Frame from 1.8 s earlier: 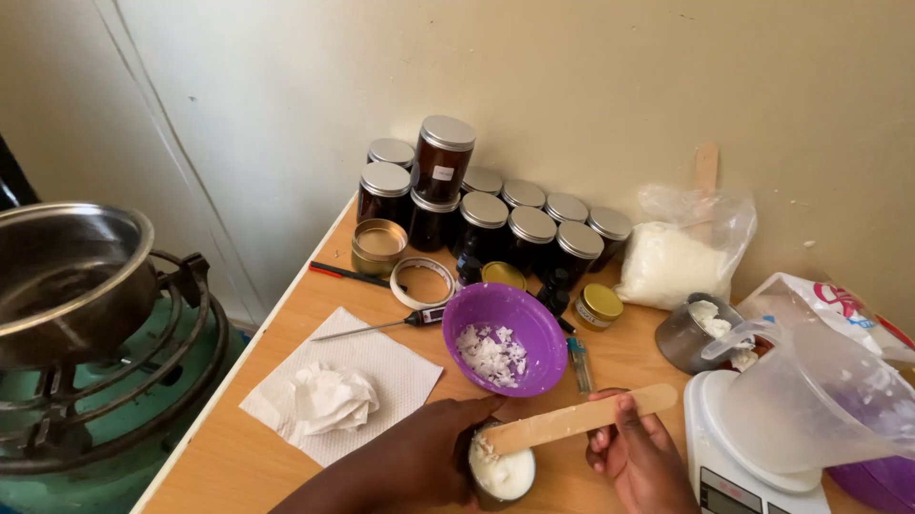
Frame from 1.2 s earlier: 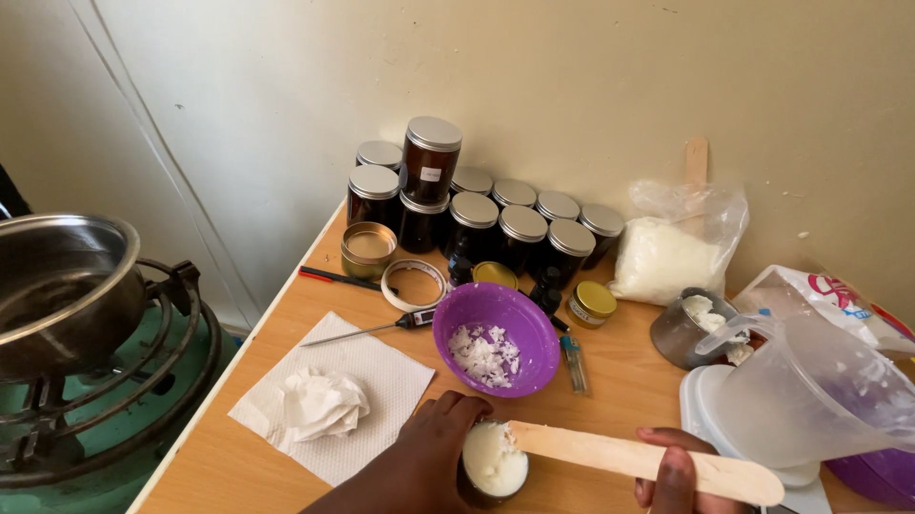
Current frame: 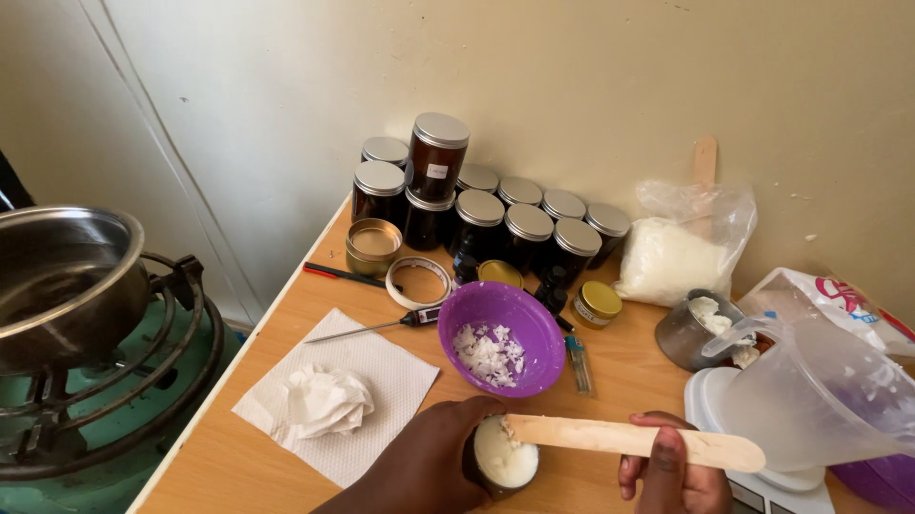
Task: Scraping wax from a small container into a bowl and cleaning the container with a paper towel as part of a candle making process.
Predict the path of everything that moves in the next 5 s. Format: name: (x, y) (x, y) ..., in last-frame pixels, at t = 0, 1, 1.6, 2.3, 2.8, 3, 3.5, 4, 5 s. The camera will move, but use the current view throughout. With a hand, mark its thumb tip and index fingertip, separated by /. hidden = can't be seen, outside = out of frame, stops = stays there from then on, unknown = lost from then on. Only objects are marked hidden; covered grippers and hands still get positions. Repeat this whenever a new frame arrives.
wide wooden craft stick: (633, 440) (621, 432) (620, 433) (626, 429) (618, 429) (599, 423) (626, 433) (643, 444) (631, 434)
left hand: (512, 488)/(517, 415) (489, 491)/(507, 418) (496, 496)/(501, 427) (508, 494)/(515, 420) (494, 499)/(504, 434) (490, 511)/(508, 439) (485, 502)/(497, 399) (503, 499)/(511, 444) (473, 482)/(503, 416)
right hand: (669, 429)/(634, 424) (663, 417)/(621, 417) (666, 415)/(627, 413) (672, 413)/(633, 411) (661, 415)/(623, 409) (645, 406)/(607, 406) (674, 414)/(633, 415) (676, 432)/(637, 427) (676, 420)/(632, 417)

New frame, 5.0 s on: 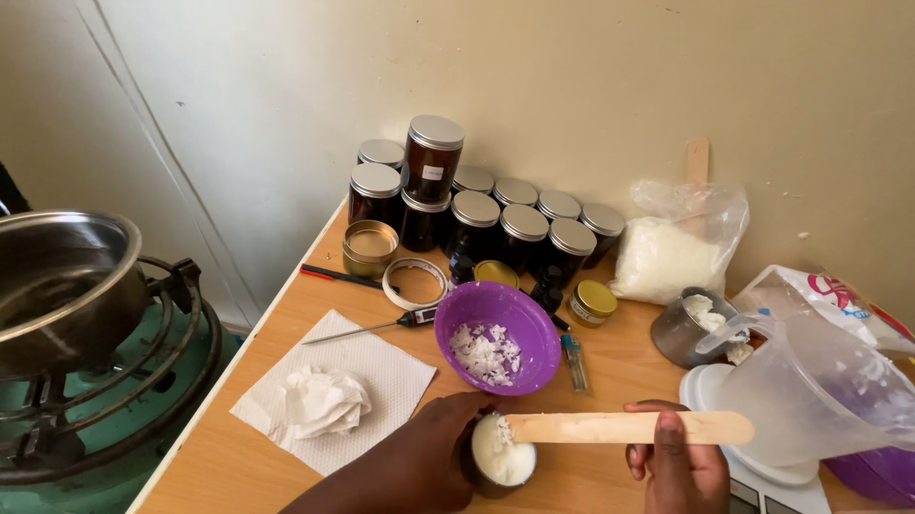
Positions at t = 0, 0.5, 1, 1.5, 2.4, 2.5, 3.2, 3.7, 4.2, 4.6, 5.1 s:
wide wooden craft stick: (629, 428) (627, 425) (581, 409) (633, 428) (598, 411) (593, 409) (639, 433) (638, 434) (597, 412) (588, 418) (649, 441)
left hand: (473, 478)/(502, 412) (494, 505)/(503, 423) (497, 513)/(512, 427) (495, 488)/(506, 401) (481, 513)/(505, 421) outside/(506, 422) (482, 504)/(505, 416) (493, 508)/(516, 439) outside/(521, 438) (484, 513)/(512, 412) (495, 511)/(502, 422)
right hand: (673, 414)/(630, 412) (666, 411)/(625, 411) (631, 390)/(588, 397) (676, 416)/(632, 414) (642, 394)/(605, 398) (636, 391)/(597, 395) (675, 419)/(635, 417) (673, 418)/(636, 418) (635, 393)/(602, 398) (630, 395)/(594, 402) (682, 428)/(649, 423)

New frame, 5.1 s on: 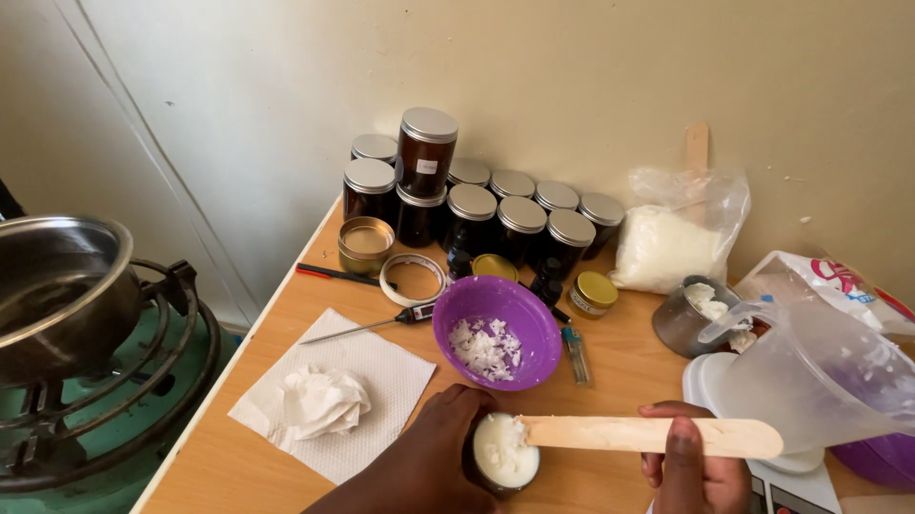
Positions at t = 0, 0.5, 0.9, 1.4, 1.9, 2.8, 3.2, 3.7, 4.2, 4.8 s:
small glass jar of white wax: (503, 455) (504, 455) (502, 457) (501, 460) (501, 459) (498, 460) (502, 461) (515, 437) (511, 303) (503, 300)
wide wooden craft stick: (650, 435) (628, 420) (602, 408) (598, 410) (651, 446) (578, 411) (624, 415) (676, 439) (601, 400) (581, 407)
left hand: (497, 509)/(502, 419) (489, 511)/(507, 420) outside/(507, 425) (496, 496)/(509, 404) (502, 509)/(500, 421) (484, 508)/(510, 434) (508, 510)/(505, 404) (516, 475)/(531, 388) (486, 310)/(529, 271) (471, 312)/(528, 282)
right hand: (684, 423)/(650, 418) (661, 402)/(629, 406) (641, 387)/(610, 393) (646, 389)/(612, 393) (683, 432)/(642, 436) (615, 386)/(586, 393) (668, 391)/(629, 396) (724, 440)/(682, 426) (613, 441)/(591, 405) (592, 443)/(573, 413)

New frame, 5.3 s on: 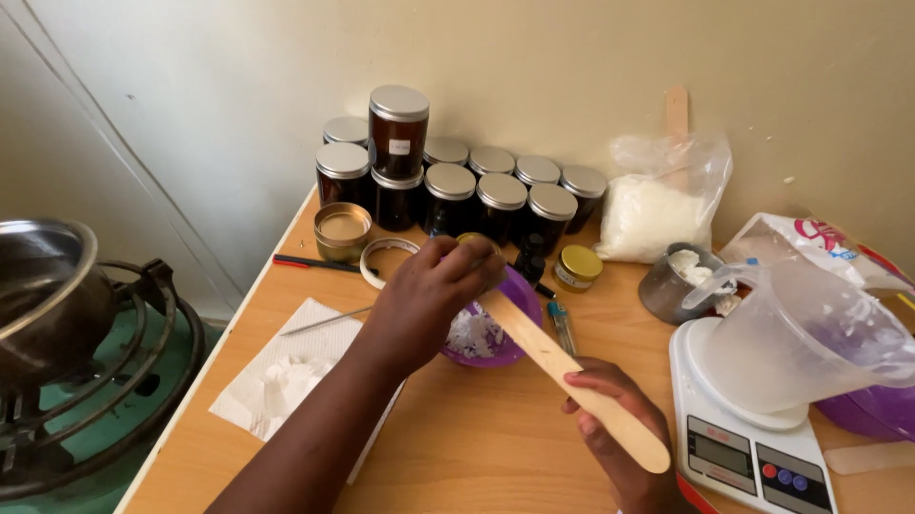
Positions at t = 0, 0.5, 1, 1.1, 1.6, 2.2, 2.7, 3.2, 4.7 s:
small glass jar of white wax: (478, 277) (490, 287) (480, 283) (482, 284) (469, 255) (482, 277) (470, 263) (469, 268) (495, 295)
wide wooden craft stick: (572, 377) (571, 386) (588, 384) (584, 382) (641, 363) (600, 363) (591, 370) (609, 347) (606, 374)
left hand: (463, 288)/(504, 263) (453, 286)/(510, 259) (447, 285)/(496, 247) (443, 288)/(501, 251) (467, 289)/(464, 222) (478, 320)/(484, 247) (466, 304)/(468, 233) (467, 306)/(468, 243) (457, 303)/(513, 260)
right hand: (587, 420)/(568, 382) (579, 424)/(566, 392) (608, 428)/(587, 384) (602, 419)/(582, 381) (696, 409)/(649, 361) (613, 405)/(605, 367) (610, 395)/(592, 368) (663, 388)/(621, 349) (621, 394)/(618, 348)

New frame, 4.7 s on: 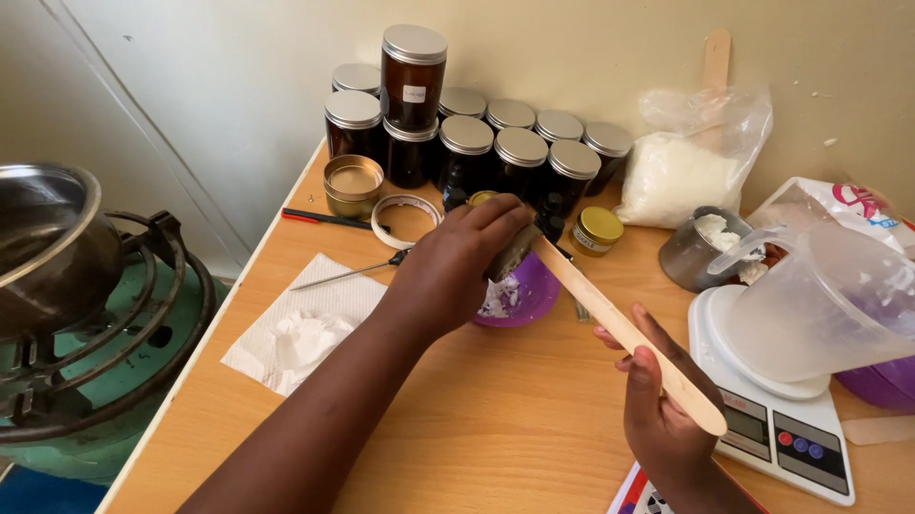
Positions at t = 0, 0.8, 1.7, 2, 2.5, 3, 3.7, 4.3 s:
small glass jar of white wax: (510, 250) (528, 258) (513, 241) (516, 241) (513, 242) (511, 238) (484, 196) (481, 260)
wide wooden craft stick: (626, 333) (634, 339) (630, 334) (630, 328) (633, 335) (635, 327) (646, 311) (606, 338)
left hand: (470, 257)/(531, 213) (493, 265)/(546, 228) (492, 258)/(525, 207) (499, 261)/(521, 204) (490, 251)/(524, 209) (481, 247)/(518, 202) (477, 220)/(473, 164) (452, 283)/(472, 240)
right hand: (641, 353)/(640, 307) (654, 340)/(626, 318) (646, 357)/(628, 318) (660, 350)/(638, 312) (651, 351)/(631, 314) (671, 343)/(642, 309) (670, 336)/(657, 298) (613, 381)/(599, 346)

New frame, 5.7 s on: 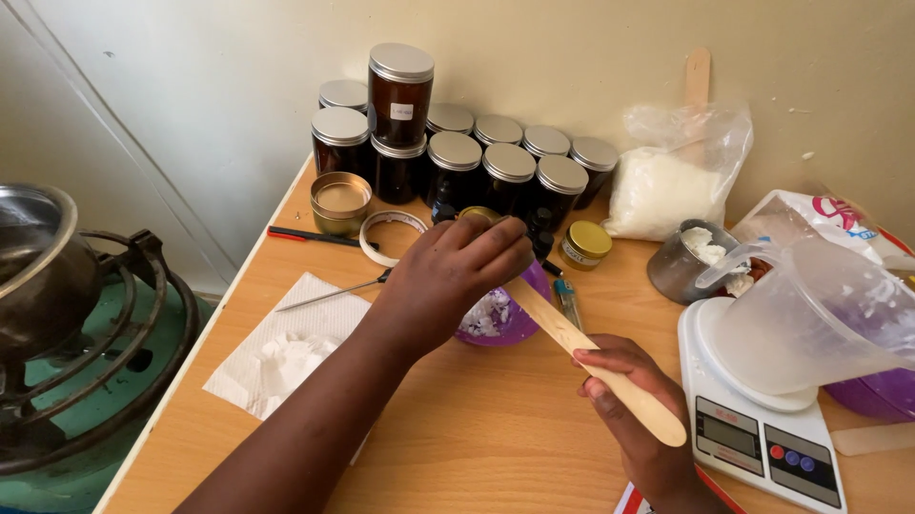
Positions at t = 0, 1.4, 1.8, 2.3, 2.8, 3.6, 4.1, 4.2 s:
small glass jar of white wax: (500, 268) (507, 427) (507, 409) stops
wide wooden craft stick: (590, 358) (639, 345) (657, 354) (654, 376) (616, 365) (646, 369) (600, 369) (583, 374)
left hand: (478, 261)/(523, 249) (513, 473)/(517, 409) (509, 457)/(496, 394) (518, 457)/(512, 387) stops
right hand: (592, 384)/(576, 361) (698, 341)/(650, 336) (721, 341)/(667, 325) (687, 358)/(664, 360) (654, 341)/(633, 349) (680, 346)/(656, 356) (638, 342)/(617, 350) (621, 343)/(599, 352)

